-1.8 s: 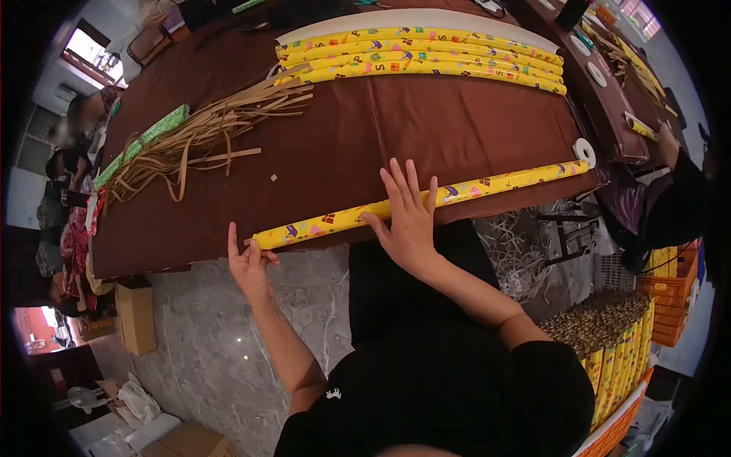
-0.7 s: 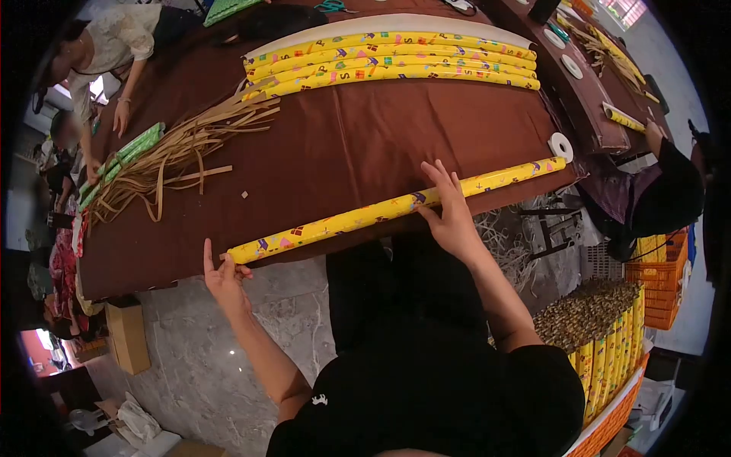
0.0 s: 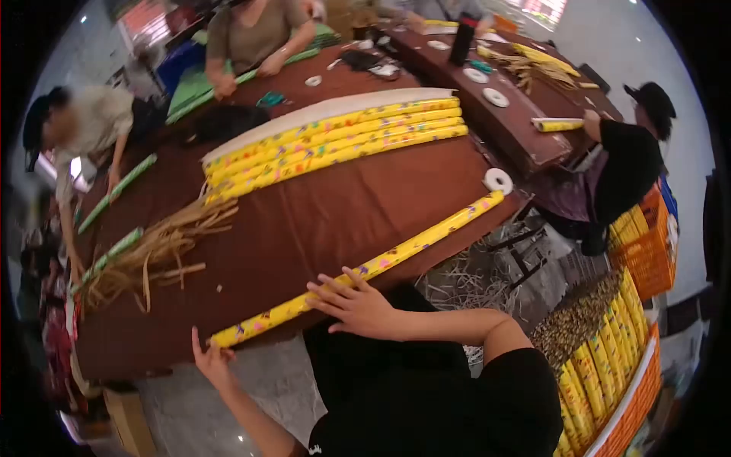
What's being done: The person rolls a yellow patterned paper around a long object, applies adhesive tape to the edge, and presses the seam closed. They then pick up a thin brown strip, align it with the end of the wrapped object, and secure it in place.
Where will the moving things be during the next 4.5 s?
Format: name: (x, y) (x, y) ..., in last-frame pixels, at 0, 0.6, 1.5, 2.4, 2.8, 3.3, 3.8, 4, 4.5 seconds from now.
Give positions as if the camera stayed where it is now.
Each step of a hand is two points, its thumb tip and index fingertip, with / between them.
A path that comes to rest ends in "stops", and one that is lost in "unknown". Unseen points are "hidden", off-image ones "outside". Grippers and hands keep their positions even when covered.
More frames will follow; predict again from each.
yellow patterned wrapped tube: (375, 267) (406, 282) (451, 131) (549, 69) (549, 72) (535, 79) stops
left hand: (211, 338)/(193, 328) (127, 322)/(111, 317) (411, 57)/(433, 64) (447, 232)/(448, 208) (446, 232)/(447, 209) (446, 232)/(444, 209) (448, 232)/(445, 210) (447, 229)/(443, 208) (351, 197)/(348, 172)
right hand: (332, 331)/(308, 298) (440, 273)/(440, 251) (461, 331)/(474, 302) (519, 66)/(526, 76) (514, 62)/(521, 64) (507, 75)/(509, 75) (400, 132)/(396, 119) (379, 152)/(378, 134) (387, 157)/(381, 141)

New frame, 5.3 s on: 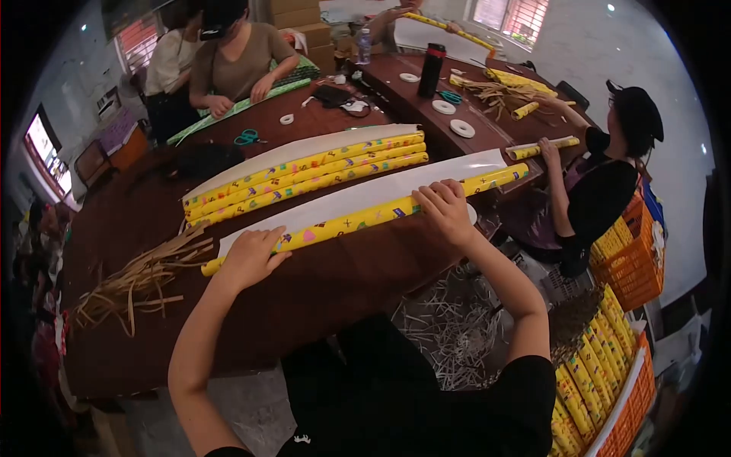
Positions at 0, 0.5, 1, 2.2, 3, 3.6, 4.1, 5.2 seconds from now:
yellow patterned paper roll with loose white flap: (368, 218) (352, 263) (325, 282) (343, 309) (318, 312) (350, 293) (354, 294) (297, 321)
white tape roll: (471, 214) (471, 214) (471, 214) (471, 214) (471, 214) (471, 214) (462, 212) (242, 307)
left hand: (287, 257)/(283, 229) (251, 310)/(246, 287) (224, 333)/(216, 321) (263, 352)/(257, 337) (272, 339)/(264, 324) (268, 334)/(264, 317) (268, 337)/(264, 322) (284, 341)/(273, 338)
right hand: (424, 208)/(417, 190) (398, 252)/(395, 237) (371, 251)/(368, 245) (372, 307)/(365, 288) (374, 297)/(358, 281) (396, 248)/(396, 232) (474, 225)/(466, 216) (236, 287)/(228, 307)

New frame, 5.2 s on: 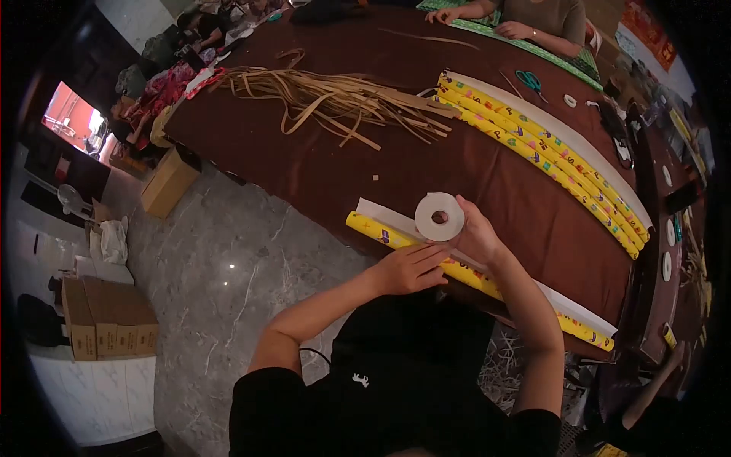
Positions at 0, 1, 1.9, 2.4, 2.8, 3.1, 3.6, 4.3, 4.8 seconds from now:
yellow patterned paper roll with loose white flap: (471, 276) (472, 278) (476, 281) (481, 280) (484, 284) (485, 284) (486, 285) (480, 281) (492, 287)
white tape roll: (440, 217) (436, 239) (443, 231) (441, 228) (441, 228) (441, 228) (442, 228) (543, 258) (567, 302)
left hand: (442, 280)/(439, 269) (376, 222)/(360, 209) (363, 205)/(349, 190) (363, 203)/(353, 187) (363, 203)/(353, 188) (363, 202)/(353, 188) (397, 224)/(395, 220) (413, 244)/(415, 229) (410, 244)/(414, 228)
right hand: (454, 197)/(425, 204) (418, 258)/(425, 233) (431, 245)/(426, 236) (431, 242)/(428, 233) (430, 242)/(429, 232) (431, 242)/(430, 233) (430, 241)/(430, 233) (527, 252)/(542, 242) (555, 290)/(573, 288)

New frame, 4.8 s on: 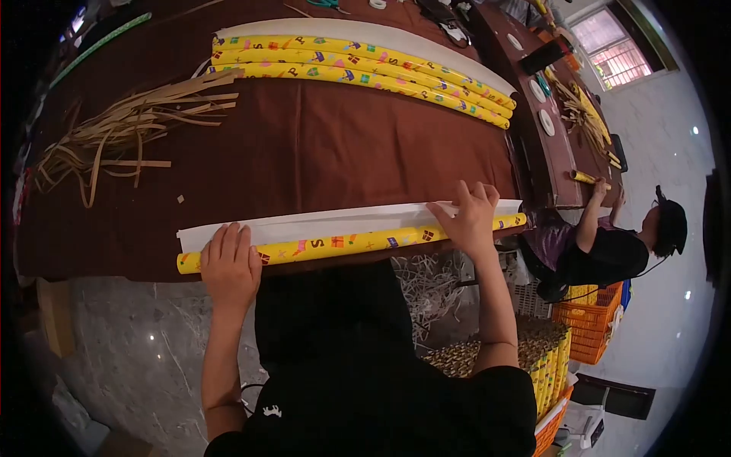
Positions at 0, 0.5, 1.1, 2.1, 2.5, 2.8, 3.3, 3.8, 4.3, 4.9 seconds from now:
yellow patterned paper roll with loose white flap: (360, 242) (367, 242) (363, 242) (405, 236) (404, 234) (402, 235) (402, 233) (386, 240) (387, 237) (417, 237)
white tape roll: (453, 210) (441, 207) (437, 207) (531, 215) (514, 210) (510, 206) (505, 205) (494, 209) (493, 208) (527, 217)
left hand: (249, 249)/(243, 229) (248, 248)/(243, 229) (272, 246)/(258, 226) (420, 235)/(412, 210) (421, 236)/(412, 211) (422, 235)/(412, 210) (420, 236)/(412, 212) (403, 242)/(394, 216) (486, 229)/(479, 214) (483, 228)/(480, 209)
right hand: (434, 205)/(454, 193) (427, 203)/(445, 190) (425, 203)/(436, 185) (516, 211)/(526, 204) (503, 206)/(521, 197) (499, 201)/(519, 193) (497, 199)/(516, 193) (486, 204)/(505, 195) (485, 204)/(508, 192) (520, 213)/(536, 209)

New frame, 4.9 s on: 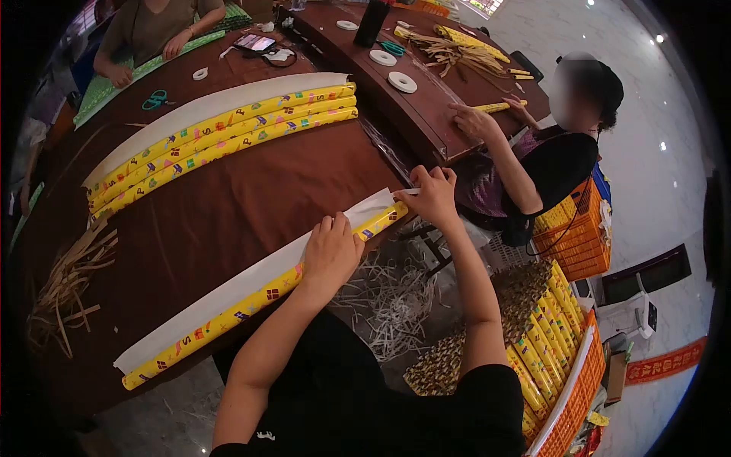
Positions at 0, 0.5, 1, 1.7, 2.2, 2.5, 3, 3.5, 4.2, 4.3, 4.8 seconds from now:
yellow patterned paper roll with loose white flap: (289, 281) (288, 280) (280, 279) (291, 272) (288, 271) (289, 271) (287, 274) (281, 281) (276, 280) (276, 280) (272, 287)
white tape roll: (412, 192) (403, 190) (396, 190) (411, 177) (405, 167) (408, 171) (408, 171) (408, 171) (403, 171) stops
left hand: (354, 236)/(344, 218) (355, 237)/(344, 222) (364, 205)/(362, 197) (387, 192)/(386, 192) stops
right hand: (399, 194)/(415, 179) (392, 189)/(407, 175) (391, 189)/(402, 175) (406, 188)/(407, 173) (395, 194)/(392, 188) (395, 193)/(395, 189) (396, 194)/(396, 191) (396, 192)/(397, 188) (399, 181)/(394, 166) (399, 180)/(396, 160) (395, 176)/(402, 157)

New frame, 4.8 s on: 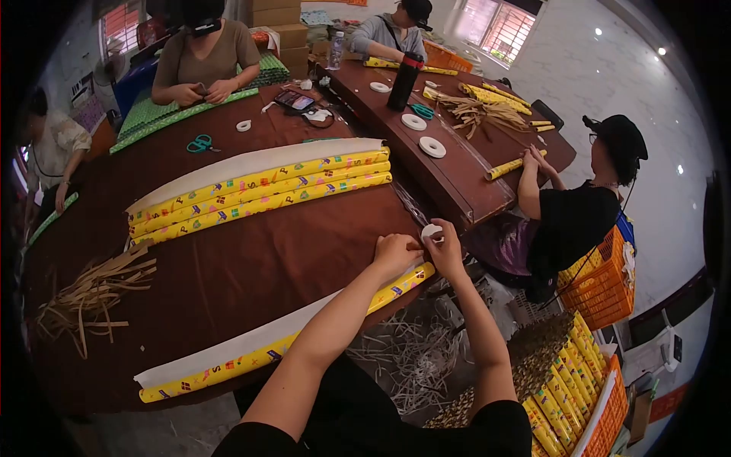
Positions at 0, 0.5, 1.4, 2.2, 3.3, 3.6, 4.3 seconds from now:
yellow patterned paper roll with loose white flap: (304, 335) (293, 341) (266, 348) (256, 344) (245, 355) (248, 354) (254, 351)
white tape roll: (432, 235) (432, 239) (393, 224) stops
left hand: (421, 254)/(416, 250) (420, 254)/(415, 251) (430, 207)/(439, 224) (216, 373)/(193, 357) (219, 378)/(201, 365) (146, 379)/(132, 373) (144, 373)/(132, 365)
right hand: (425, 239)/(432, 222) (432, 251)/(433, 234) (366, 318)/(363, 298) (356, 291)/(358, 275) (145, 371)/(147, 369) (144, 370)/(139, 363) (144, 372)/(142, 367)

